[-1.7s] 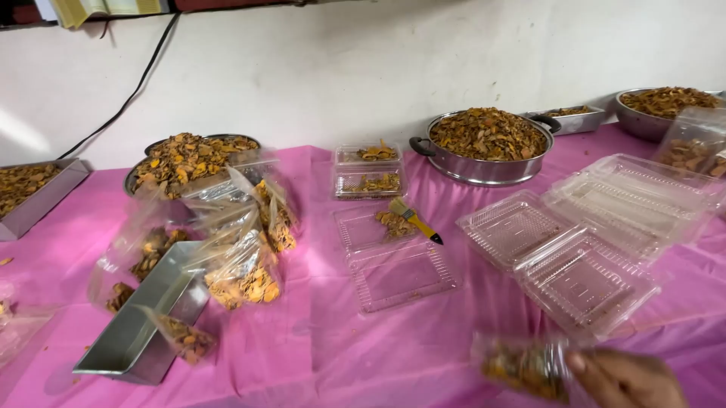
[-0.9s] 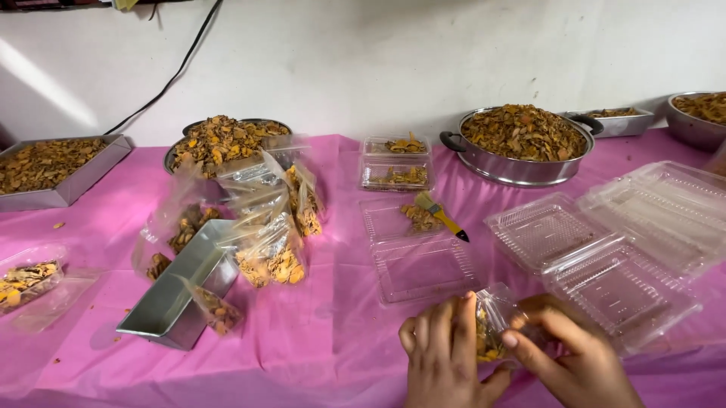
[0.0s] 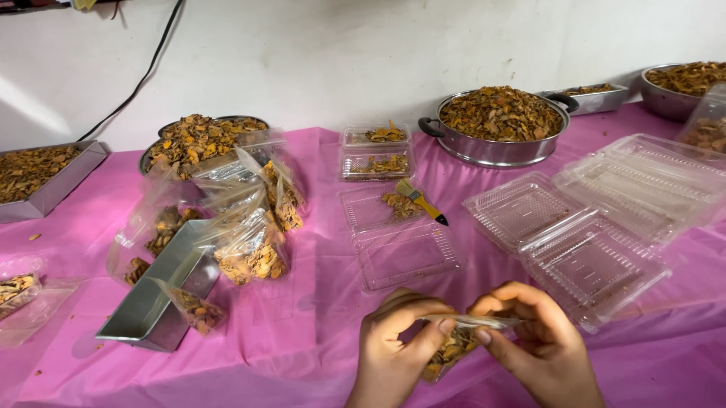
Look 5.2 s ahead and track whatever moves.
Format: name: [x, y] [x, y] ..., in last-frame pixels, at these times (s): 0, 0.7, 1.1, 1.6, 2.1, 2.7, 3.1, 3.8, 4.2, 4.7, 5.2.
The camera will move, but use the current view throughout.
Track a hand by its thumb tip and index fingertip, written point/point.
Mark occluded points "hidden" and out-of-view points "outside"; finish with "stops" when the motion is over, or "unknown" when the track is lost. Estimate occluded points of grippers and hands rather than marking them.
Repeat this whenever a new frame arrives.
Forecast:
small zip bag of dried turmeric slices: [451, 346] [415, 247] [383, 211] [389, 229] [394, 227] [391, 228] [396, 224] [359, 202] [335, 181] [330, 118] [309, 137]
left hand: [453, 316]/[451, 317] [416, 219]/[419, 212] [373, 193]/[376, 189] [381, 209]/[383, 207] [380, 207]/[385, 198] [378, 204]/[381, 201] [373, 204]/[377, 206] [345, 194]/[344, 202] [322, 190]/[321, 189] [315, 113]/[312, 102] [299, 141]/[294, 150]
right hand: [481, 338]/[494, 296] [427, 216]/[421, 209] [391, 188]/[383, 189] [391, 212]/[389, 205] [396, 211]/[395, 202] [397, 211]/[393, 202] [410, 200]/[401, 202] [425, 186]/[405, 202] [413, 190]/[396, 208] [420, 190]/[402, 203] [426, 182]/[410, 198]

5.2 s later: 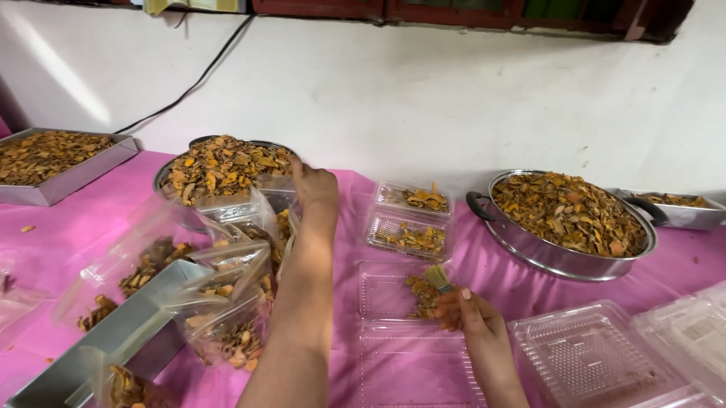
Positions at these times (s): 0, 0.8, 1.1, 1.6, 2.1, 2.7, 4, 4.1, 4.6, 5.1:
small zip bag of dried turmeric slices: [338, 197] [302, 212] stops
yellow-handled paintbrush: [444, 287] [444, 287] [449, 292] [453, 289] [461, 269] [471, 301] [467, 278] [472, 279] [487, 272] [537, 293]
left hand: [324, 193]/[317, 202] [376, 300]/[370, 285] [363, 311]/[360, 297] [369, 317]/[365, 304] [367, 321]/[366, 307] [369, 316]/[364, 308] [370, 312]/[356, 307] [369, 312]/[354, 305] [365, 294]/[376, 282] [382, 321]/[382, 305]
right hand: [464, 291]/[438, 302] [460, 306]/[463, 292] [456, 324]/[461, 306] [465, 316]/[475, 314] [474, 310]/[482, 301] [484, 326]/[486, 317] [476, 309]/[483, 298] [478, 307]/[483, 300] [483, 306]/[490, 300] [510, 302]/[493, 317]

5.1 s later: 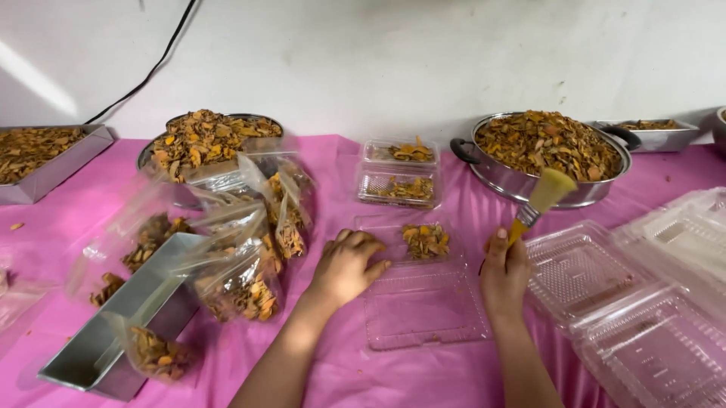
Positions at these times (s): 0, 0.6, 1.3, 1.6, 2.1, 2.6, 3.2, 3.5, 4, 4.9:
yellow-handled paintbrush: [525, 219] [512, 220] [492, 216] [496, 215] [640, 325] [560, 321] [569, 334] [569, 336] [576, 332] [551, 321]
open clear clamshell container with turmeric slices: [417, 270] [411, 273] [415, 258] [414, 285] [422, 282] [382, 338] [391, 380] [378, 350] [401, 288] [409, 275]
left hand: [384, 264]/[382, 251] [367, 274]/[378, 262] [383, 270]/[381, 256] [406, 280]/[407, 279] [350, 254]/[356, 223] [306, 318]/[307, 294] outside/[311, 395] outside [466, 355]/[463, 353] [351, 234]/[353, 219]
right hand: [501, 230]/[486, 247] [486, 230]/[481, 242] [491, 232]/[491, 235] [499, 230]/[493, 232] [630, 353]/[613, 336] [559, 345]/[544, 345] [566, 357]/[554, 367] [567, 359]/[553, 362] [573, 361]/[563, 353] [562, 365]/[552, 351]

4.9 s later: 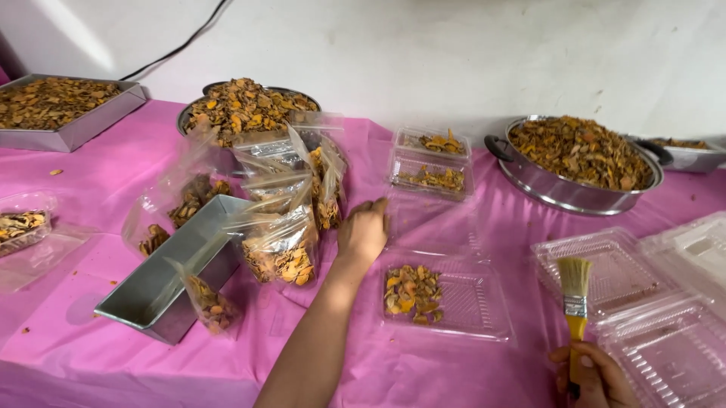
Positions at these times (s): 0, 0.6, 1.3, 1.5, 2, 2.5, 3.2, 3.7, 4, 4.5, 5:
yellow-handled paintbrush: [575, 317] [567, 316] [495, 317] [483, 304] [488, 316] [511, 323] [496, 316] [460, 322] [452, 333] [508, 335] [561, 345]
small dried turmeric slice: hidden hidden [438, 259] [433, 250] [422, 229] [404, 241] [404, 241] [404, 241] hidden hidden hidden
dried turmeric slice: hidden hidden hidden hidden hidden hidden [429, 260] [436, 256] [437, 253] [406, 238] [406, 238]
left hand: [382, 216]/[384, 201] [401, 277]/[404, 288] [434, 258]/[439, 254] [425, 260]/[438, 251] [419, 231]/[421, 228] [375, 281]/[382, 288] [425, 265]/[435, 261] [430, 255]/[444, 257] [434, 248]/[432, 240] [398, 233]/[392, 205] [416, 281]/[412, 282]
right hand: [582, 360]/[573, 346] [549, 369]/[560, 329] [493, 324]/[496, 318] [508, 326]/[492, 340] [518, 320]/[499, 337] [545, 333]/[521, 340] [513, 350]/[495, 361] [488, 335]/[477, 363] [481, 333]/[458, 353] [546, 349]/[524, 348] [610, 367]/[583, 366]

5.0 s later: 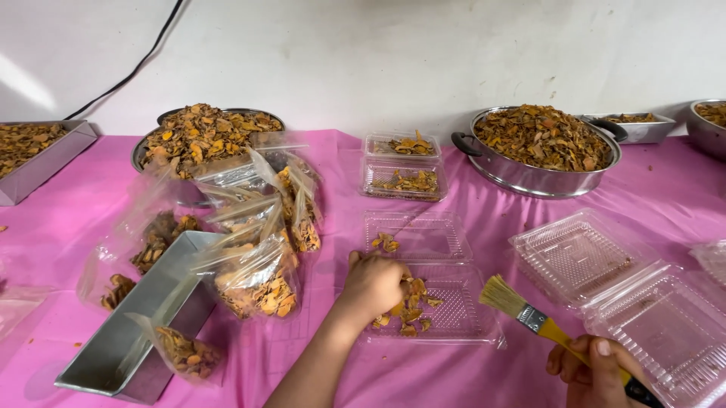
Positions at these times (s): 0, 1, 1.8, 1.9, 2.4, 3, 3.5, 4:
yellow-handled paintbrush: [551, 330] [486, 308] [494, 320] [499, 322] [506, 322] [485, 316] [530, 320] [491, 322]
dried turmeric slice: hidden [419, 266] [393, 244] hidden hidden hidden hidden hidden
dried turmeric slice: hidden hidden hidden hidden [425, 276] [426, 265] [392, 248] [392, 248]
dried turmeric slice: hidden hidden hidden hidden [458, 302] [458, 302] [458, 302] [446, 269]
left hand: [404, 286]/[400, 287] [422, 267]/[424, 269] [394, 248]/[389, 246] [405, 256]/[401, 252] [427, 285]/[433, 271] [422, 264]/[435, 255] [454, 302]/[444, 280] [445, 272]/[457, 272]
right hand: [600, 345]/[575, 347] [508, 327]/[490, 339] [516, 327]/[498, 345] [526, 331]/[507, 344] [549, 355]/[511, 365] [515, 342]/[489, 354] [557, 330]/[537, 333] [509, 339]/[495, 345]

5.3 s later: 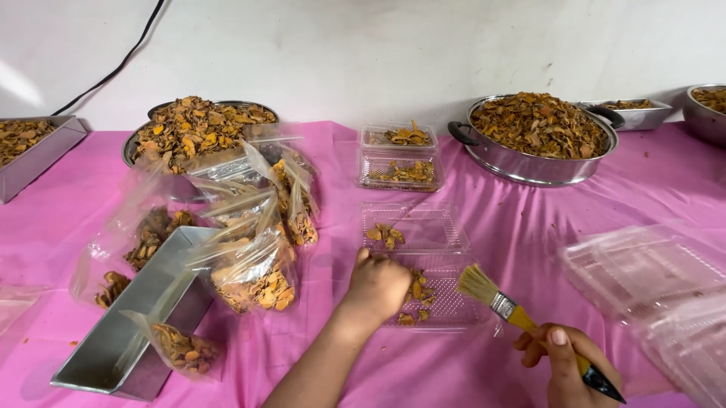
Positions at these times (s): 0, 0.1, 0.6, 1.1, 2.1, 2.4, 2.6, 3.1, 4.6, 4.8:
yellow-handled paintbrush: [524, 321] [526, 318] [490, 313] [471, 319] [536, 324] [523, 312] [468, 315] [456, 301] [500, 313] [533, 320]
dried turmeric slice: [417, 288] [418, 284] [425, 258] [424, 246] [387, 242] hidden hidden hidden hidden hidden
dried turmeric slice: hidden hidden hidden hidden hidden [426, 270] [422, 255] [422, 248] [396, 239] hidden
left hand: [388, 285]/[394, 287] [385, 281]/[394, 287] [423, 262]/[425, 261] [419, 251]/[422, 256] [403, 292]/[406, 288] [431, 268]/[435, 263] [425, 256]/[428, 244] [424, 250]/[428, 238] [387, 234]/[397, 225] [417, 261]/[427, 236]
right hand: [556, 331]/[535, 332] [558, 328]/[537, 328] [520, 321]/[495, 331] [493, 322]/[472, 336] [566, 328]/[545, 335] [556, 323]/[534, 325] [484, 323]/[470, 330] [472, 319]/[458, 329] [526, 320]/[506, 323] [559, 323]/[541, 327]

